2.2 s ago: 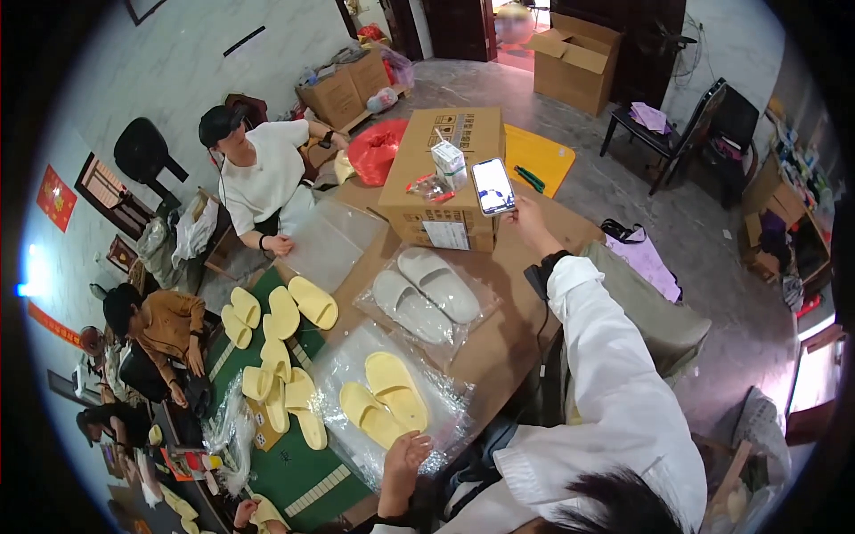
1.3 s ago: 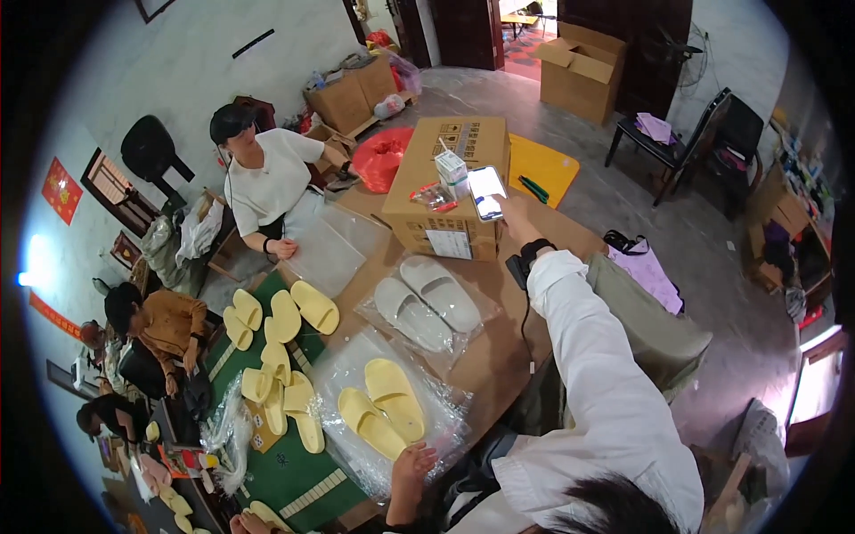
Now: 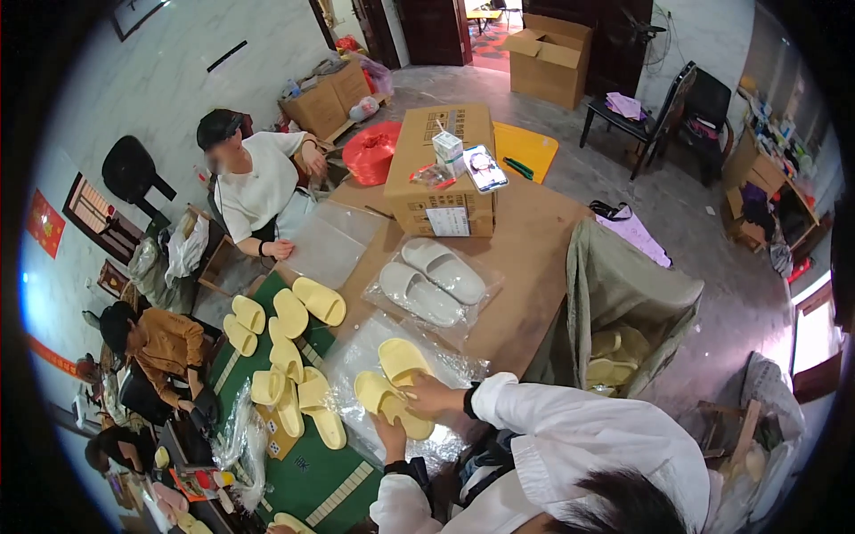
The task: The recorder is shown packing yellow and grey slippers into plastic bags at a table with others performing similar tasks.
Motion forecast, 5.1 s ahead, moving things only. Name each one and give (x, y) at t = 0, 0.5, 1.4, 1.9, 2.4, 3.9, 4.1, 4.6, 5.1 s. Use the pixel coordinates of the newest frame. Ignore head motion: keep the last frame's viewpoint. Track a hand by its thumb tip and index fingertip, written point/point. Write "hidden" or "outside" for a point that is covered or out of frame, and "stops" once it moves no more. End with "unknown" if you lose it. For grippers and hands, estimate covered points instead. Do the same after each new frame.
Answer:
pair of yellow slippers: (397, 387) (400, 383) (396, 381) (403, 384) (403, 384) (406, 377) (406, 377) (401, 378) (430, 400)
left hand: (398, 419)/(379, 407) (400, 413)/(378, 403) (435, 445)/(423, 434) (438, 439)/(425, 431) (436, 444)/(421, 434) (450, 449)/(444, 433) (453, 451)/(445, 431) (430, 430)/(416, 420) (450, 424)/(436, 413)
right hand: (409, 403)/(401, 389) (398, 402)/(387, 380) (395, 398)/(399, 390) (481, 202)/(496, 176) (471, 200)/(492, 168) (416, 402)/(407, 392) (409, 393)/(401, 381) (409, 392)/(410, 386) (437, 409)/(429, 399)

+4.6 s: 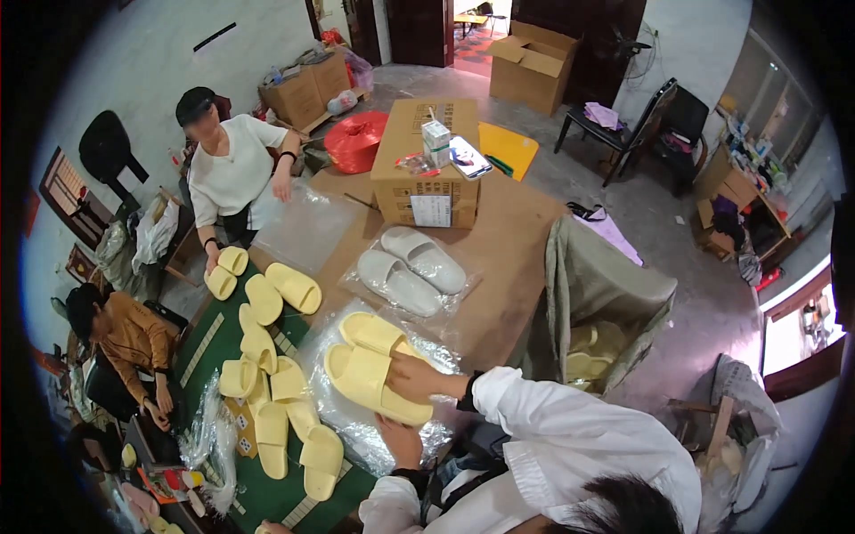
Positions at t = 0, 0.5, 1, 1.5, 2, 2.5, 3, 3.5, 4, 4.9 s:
pair of yellow slippers: (379, 367) (411, 390) (428, 396) (436, 388) (457, 405) (444, 386) (448, 368) (443, 350) (431, 336) (386, 344)
clear plastic bag: hidden (358, 375) (357, 376) (363, 371) (365, 374) (362, 374) (360, 371) (355, 349) (369, 309) (359, 330)
left hand: (409, 422)/(394, 411) (429, 416)/(414, 405) (417, 412)/(401, 403) (413, 408)/(404, 401) (381, 414)/(374, 409) (383, 423)/(376, 414) (395, 407)/(392, 403) (425, 376)/(424, 362) (421, 374)/(423, 355) (414, 393)/(414, 380)
right hand: (391, 380)/(390, 374) (421, 398)/(412, 387) (440, 399)/(422, 394) (445, 384)/(429, 380) (462, 392)/(451, 398) (448, 388)/(442, 382) (455, 385)/(453, 377) (463, 372)/(458, 362) (451, 360)/(447, 347) (402, 377)/(403, 362)

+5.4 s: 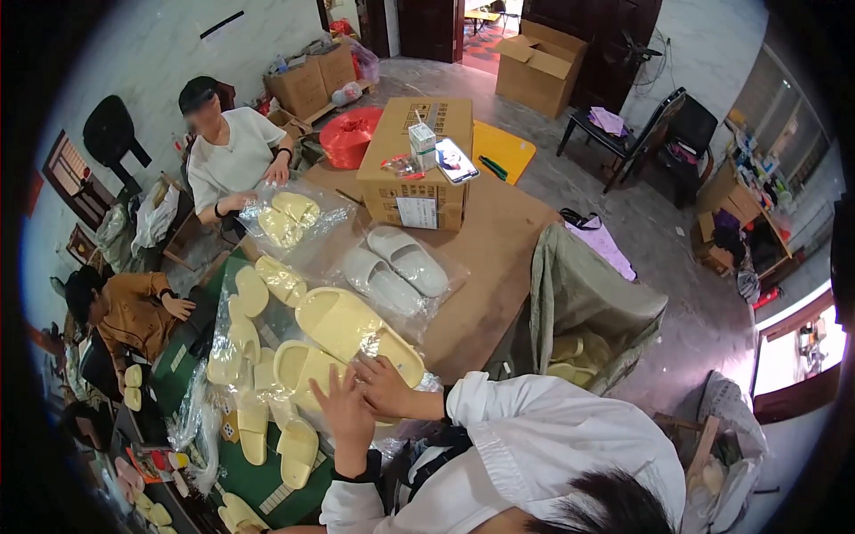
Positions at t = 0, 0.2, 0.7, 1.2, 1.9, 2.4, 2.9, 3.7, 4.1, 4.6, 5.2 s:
pair of yellow slippers: (347, 354) (348, 337) (401, 392) (377, 335) (393, 259) stops
pair of yellow slippers: (275, 442) (275, 442) (275, 442) (275, 442) (276, 438) (250, 436) (346, 391) (375, 368) (372, 372) (382, 365) (382, 367)
clear plastic bag: (327, 347) (341, 337) (399, 393) (378, 334) (408, 276) stops
left hand: (360, 394)/(364, 387) (396, 402)/(401, 394) (411, 387)/(411, 378) (375, 378)/(358, 368) (290, 441)/(270, 454) (251, 453)/(239, 446) (344, 408)/(325, 392) (389, 405)/(369, 400) (376, 404)/(359, 412) (381, 407)/(374, 401) (409, 439)/(395, 426)
right hand: (358, 396)/(355, 381) (358, 381)/(358, 370) (407, 398)/(391, 388) (382, 309)/(375, 301) (413, 392)/(400, 375) (354, 447)/(329, 413) (404, 386)/(390, 372) (453, 178)/(464, 159) (410, 314)/(407, 298) (392, 392)/(374, 381) (384, 381)/(381, 374)

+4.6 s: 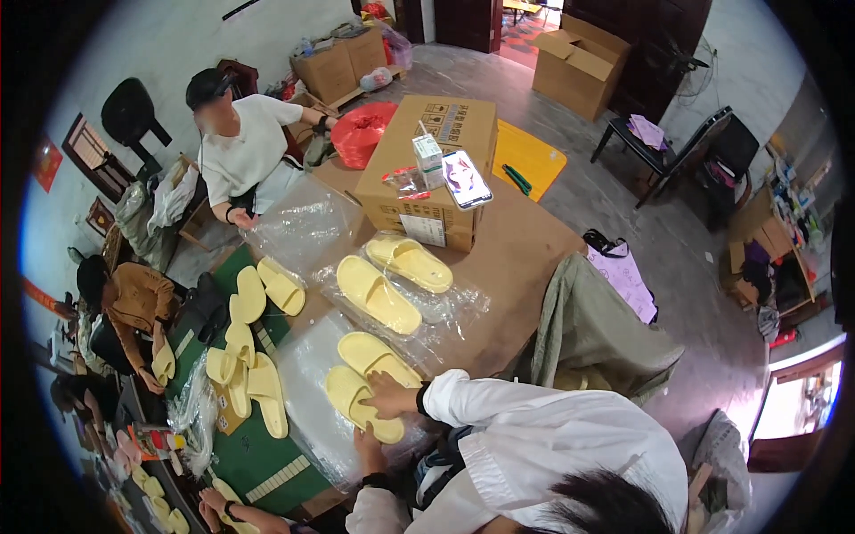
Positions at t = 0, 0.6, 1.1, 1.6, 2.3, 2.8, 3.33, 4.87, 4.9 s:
pair of yellow slippers: (373, 386) (369, 390) (408, 430) (424, 459) (441, 443) (442, 428) (441, 426) (389, 441) (387, 442)
clear plastic bag: hidden (344, 400) (344, 400) (344, 400) (342, 396) (341, 394) (340, 395) (322, 424) (320, 427)
left hand: (368, 425)/(363, 418) (395, 456)/(382, 442) (395, 438)/(389, 422) (385, 442)/(377, 422) (384, 415)/(379, 415) (389, 426)/(376, 409) (378, 426)/(375, 424) (376, 438)/(374, 420) (374, 439)/(373, 422)
right hand: (379, 415)/(362, 400) (371, 404)/(370, 396) (409, 423)/(402, 420) (427, 445)/(425, 446) (442, 430)/(441, 429) (445, 421)/(437, 420) (442, 421)/(434, 420) (408, 438)/(407, 428) (407, 439)/(406, 429)

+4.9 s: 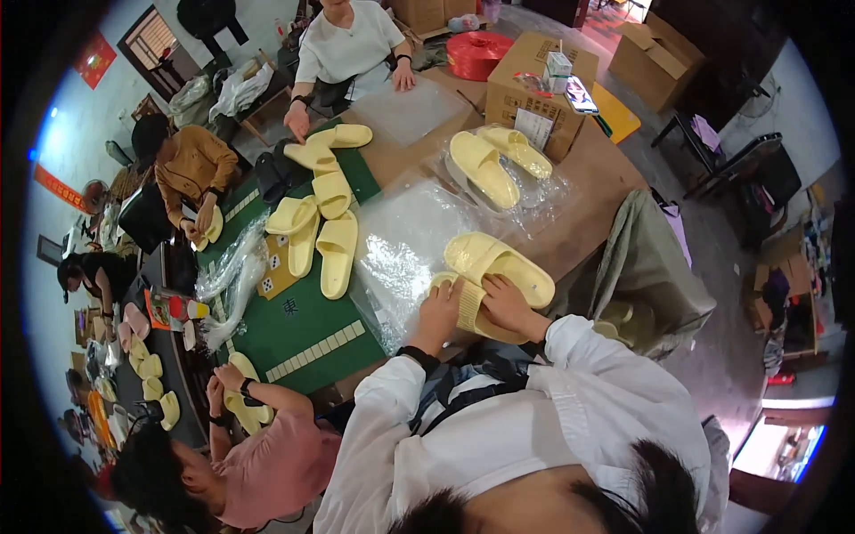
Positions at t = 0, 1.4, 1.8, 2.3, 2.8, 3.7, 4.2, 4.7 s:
pair of yellow slippers: (498, 162) (498, 162) (498, 162) (486, 159) (481, 166) (592, 241) (688, 365) (689, 341)
pair of yellow slippers: (489, 286) (474, 251) (477, 152) (449, 183) (434, 187) (558, 291) (638, 379) (640, 396)
bagged pair of grey slippers: hidden hidden (529, 203) (517, 186) (508, 191) hidden hidden hidden
clear plastic bag: (508, 179) (508, 179) (508, 179) (489, 169) (477, 173) (599, 241) (689, 375) (692, 356)
clear plastic bag: (421, 260) (480, 252) (475, 152) (456, 178) (440, 182) (575, 288) (659, 377) (666, 383)
left hand: (454, 302)/(460, 280) (437, 216)/(442, 216) (426, 140)/(431, 139) (495, 208)/(479, 186) (452, 205)/(454, 203) (632, 266)/(635, 261) (650, 280)/(655, 283) (563, 324)/(574, 313)
right hand: (486, 308)/(488, 298) (538, 261)/(542, 240) (557, 201)/(572, 193) (492, 194)/(489, 197) (544, 208)/(552, 203) (606, 275)/(629, 256) (700, 401)/(704, 409) (716, 392)/(723, 390)

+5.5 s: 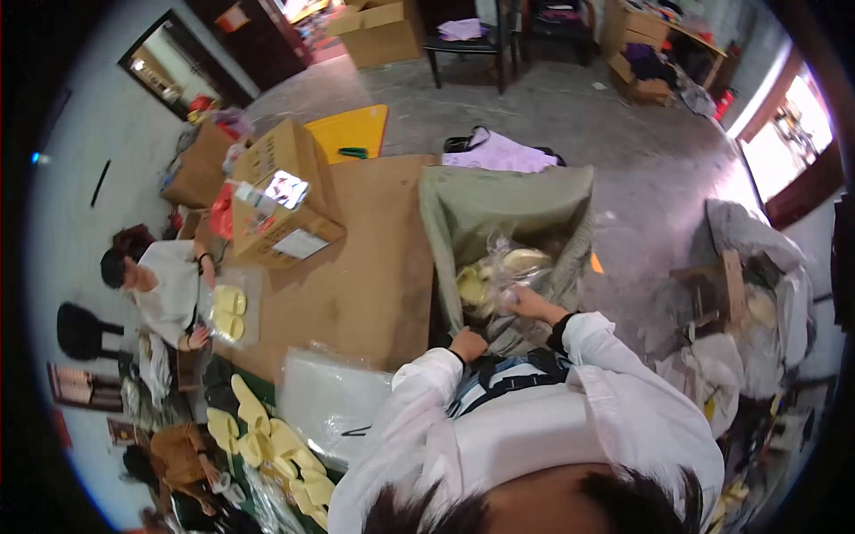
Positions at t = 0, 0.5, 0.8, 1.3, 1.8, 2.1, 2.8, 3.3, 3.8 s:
pair of yellow slippers: (514, 267) (497, 284) (490, 287) hidden hidden hidden hidden hidden hidden
pair of yellow slippers: (488, 286) (501, 301) hidden hidden hidden hidden hidden hidden hidden
pair of yellow slippers: (314, 495) (314, 495) (314, 495) (317, 509) (314, 470) (317, 496) (324, 409) (353, 375) (373, 350)
clear plastic bag: (514, 267) (501, 284) hidden hidden hidden hidden hidden hidden hidden
clear plastic bag: (492, 287) (498, 304) hidden hidden hidden hidden hidden hidden hidden
left hand: (477, 351)/(477, 351) (478, 347)/(475, 349) (451, 331)/(452, 324) (318, 470)/(306, 486) (327, 477)/(327, 470) (315, 494)/(319, 492) (327, 406)/(320, 405) (349, 395)/(348, 392) (380, 416)/(369, 417)
right hand: (503, 307)/(507, 294) (534, 341)/(521, 330) (527, 333)/(531, 331) (340, 408)/(338, 398) (394, 441)/(400, 435) (410, 444)/(411, 434) (376, 383)/(363, 373) (358, 356)/(346, 343) (349, 258)/(353, 235)

